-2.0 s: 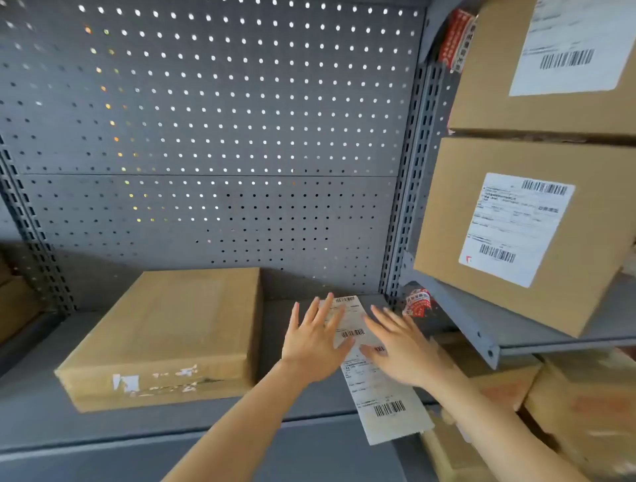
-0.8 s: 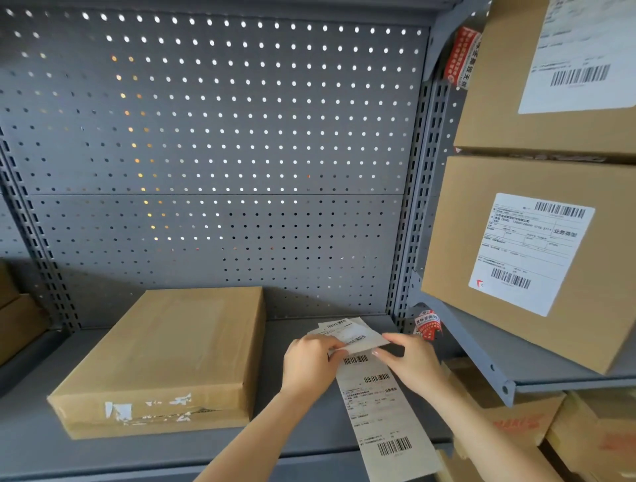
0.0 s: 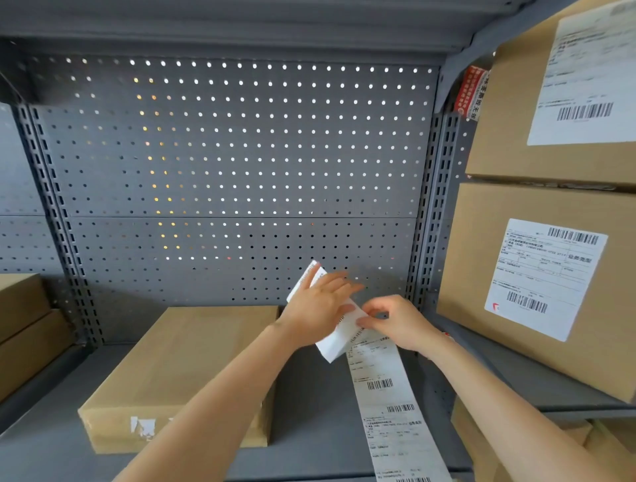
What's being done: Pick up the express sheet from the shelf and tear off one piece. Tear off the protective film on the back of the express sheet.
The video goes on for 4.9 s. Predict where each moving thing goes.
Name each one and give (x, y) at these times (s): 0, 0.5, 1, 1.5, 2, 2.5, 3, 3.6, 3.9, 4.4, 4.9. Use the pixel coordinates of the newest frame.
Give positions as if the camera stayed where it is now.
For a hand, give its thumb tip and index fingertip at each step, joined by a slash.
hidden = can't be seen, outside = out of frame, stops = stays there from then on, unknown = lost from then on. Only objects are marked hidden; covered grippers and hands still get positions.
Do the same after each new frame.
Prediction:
single express sheet label: (323, 313) (293, 325) (295, 334) (286, 334) (267, 329) (279, 329) (281, 322) (202, 293) (162, 286) (126, 286) (136, 286)
left hand: (352, 304)/(360, 282) (332, 292)/(322, 297) (329, 290)/(322, 305) (309, 286)/(303, 301) (282, 281)/(279, 294) (298, 279)/(290, 297) (299, 273)/(294, 289) (216, 239)/(211, 255) (169, 231)/(167, 246) (130, 231)/(131, 249) (139, 234)/(140, 251)
right hand: (355, 321)/(352, 320) (347, 306)/(344, 309) (344, 304)/(341, 308) (361, 306)/(355, 309) (370, 305)/(363, 308) (366, 297)/(359, 313) (345, 294)/(338, 306) (242, 262)/(238, 269) (195, 258)/(190, 264) (169, 274)/(164, 280) (177, 277)/(173, 282)

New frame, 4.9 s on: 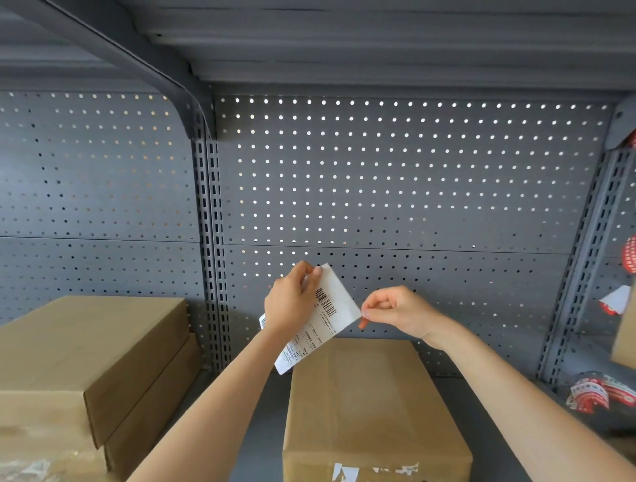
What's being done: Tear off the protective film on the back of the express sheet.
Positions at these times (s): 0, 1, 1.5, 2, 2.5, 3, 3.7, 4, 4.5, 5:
single express sheet label: (315, 320) (407, 339) (407, 333) (411, 325) (401, 327) (396, 303) (356, 290) (331, 295) (360, 299) (430, 314)
translucent protective backing film: hidden hidden (412, 291) (413, 289) (411, 296) (419, 293) (432, 292) (459, 293) (484, 309) (512, 377)
left hand: (315, 266)/(313, 284) (401, 290)/(395, 294) (387, 284)/(386, 293) (378, 280)/(379, 290) (390, 284)/(391, 295) (364, 283)/(370, 293) (306, 288)/(314, 296) (277, 293)/(285, 300) (334, 284)/(339, 291) (392, 293)/(399, 302)
right hand: (362, 313)/(360, 319) (397, 293)/(393, 295) (402, 291)/(399, 297) (417, 289)/(412, 298) (393, 290)/(396, 301) (414, 287)/(423, 302) (457, 288)/(454, 294) (490, 290)/(483, 295) (506, 305)/(498, 305) (523, 362)/(520, 365)

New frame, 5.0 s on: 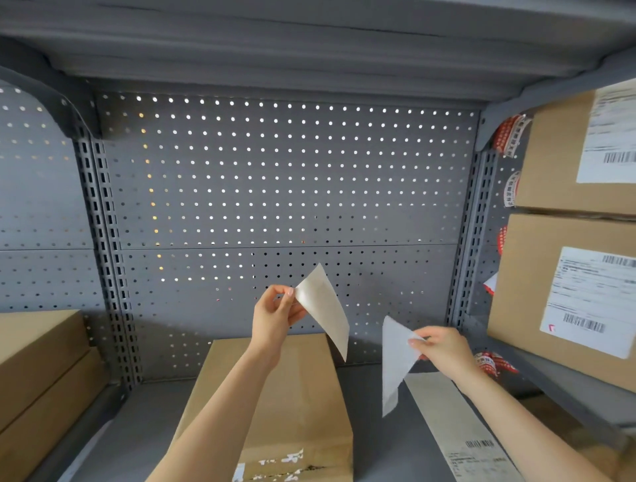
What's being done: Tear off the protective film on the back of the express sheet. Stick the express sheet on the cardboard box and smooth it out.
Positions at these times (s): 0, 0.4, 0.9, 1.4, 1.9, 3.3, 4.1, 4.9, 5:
single express sheet label: (325, 306) (323, 308) (294, 291) (252, 298) (255, 293) (267, 286) (272, 312) (267, 361) (267, 362)
translucent protective backing film: (397, 358) (420, 404) stops
left hand: (290, 289)/(297, 297) (290, 290)/(296, 297) (264, 278)/(267, 286) (219, 283)/(220, 291) (229, 299)/(228, 304) (258, 316)/(262, 307) (256, 358)/(258, 335) (249, 403)/(251, 381) (249, 406)/(251, 383)
right hand: (411, 344)/(408, 347) (387, 360)/(394, 357) (348, 294)/(346, 299) (276, 290)/(271, 295) (283, 278)/(272, 290) (290, 310)/(285, 298) (290, 342)/(289, 330) (285, 391)/(290, 366) (284, 395)/(291, 371)

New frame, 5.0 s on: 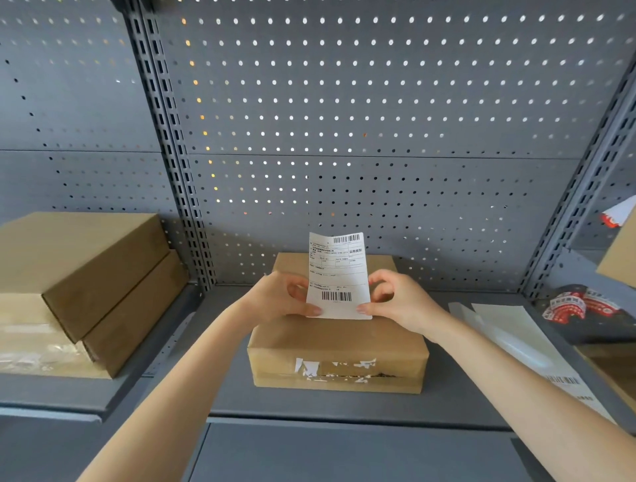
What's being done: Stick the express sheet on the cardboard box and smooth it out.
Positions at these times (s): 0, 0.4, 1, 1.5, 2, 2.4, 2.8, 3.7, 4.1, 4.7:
single express sheet label: (338, 276) (338, 276) (339, 275) (338, 276) (338, 278) (338, 279) (337, 283) (337, 289) stops
left hand: (321, 314)/(320, 294) (323, 315)/(322, 293) (323, 316)/(315, 281) (324, 312)/(316, 267) (329, 303)/(317, 258) (328, 297)/(318, 252) (331, 289)/(319, 251) (333, 273)/(324, 257) (333, 261)/(320, 260) (315, 251)/(305, 247)
right hand: (355, 309)/(362, 287) (355, 311)/(362, 290) (355, 312)/(364, 287) (347, 303)/(361, 265) (346, 296)/(361, 256) (345, 291)/(357, 237) (343, 284)/(353, 255) (339, 272)/(347, 255) (338, 265)/(348, 254) (358, 253)/(371, 249)

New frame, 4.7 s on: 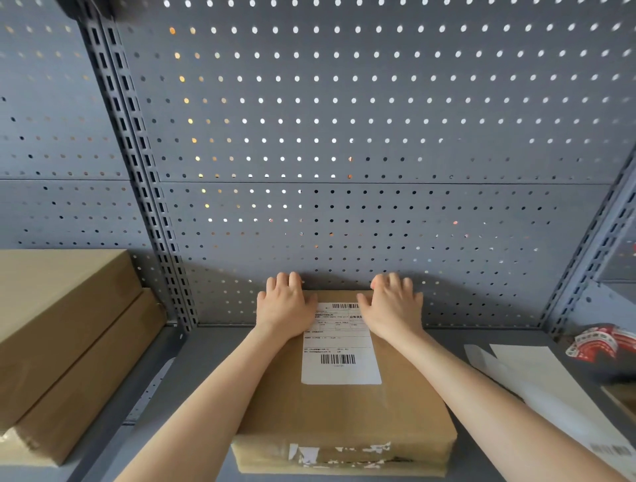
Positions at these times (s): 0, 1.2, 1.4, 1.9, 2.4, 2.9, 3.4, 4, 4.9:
left hand: (312, 289)/(299, 283) (296, 298)/(296, 287) (294, 302)/(294, 289) (330, 310)/(296, 285) (330, 311)/(296, 287) (304, 309)/(299, 291) (330, 321)/(300, 294) (319, 323)/(301, 297) (337, 334)/(304, 301)
right hand: (361, 290)/(375, 284) (371, 299)/(375, 294) (377, 306)/(378, 291) (342, 311)/(382, 294) (341, 311)/(380, 293) (374, 313)/(378, 294) (347, 323)/(381, 301) (359, 325)/(378, 301) (347, 335)/(385, 310)

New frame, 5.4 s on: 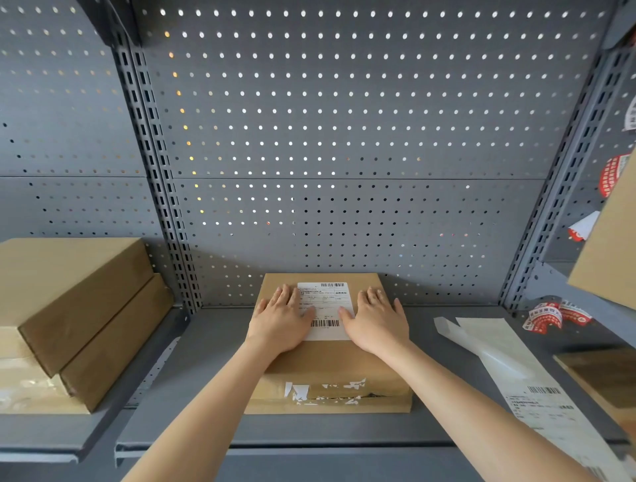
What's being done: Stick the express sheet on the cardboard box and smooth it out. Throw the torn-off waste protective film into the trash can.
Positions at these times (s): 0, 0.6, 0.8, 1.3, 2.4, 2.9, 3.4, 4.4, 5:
translucent protective backing film: (483, 350) (483, 350) (483, 350) (483, 350) (483, 350) (483, 350) (483, 350) (469, 340) (328, 287)
left hand: (311, 304)/(298, 283) (298, 304)/(288, 288) (317, 311)/(289, 288) (309, 315)/(291, 290) (314, 327)/(283, 298) (287, 326)/(285, 301) (310, 310)/(308, 283) (451, 321)/(452, 302) (294, 290)/(295, 270)
right hand: (342, 305)/(363, 286) (355, 305)/(366, 289) (336, 311)/(366, 292) (347, 315)/(363, 294) (334, 326)/(365, 301) (367, 323)/(362, 302) (375, 312)/(378, 291) (503, 350)/(502, 357) (357, 289)/(349, 289)

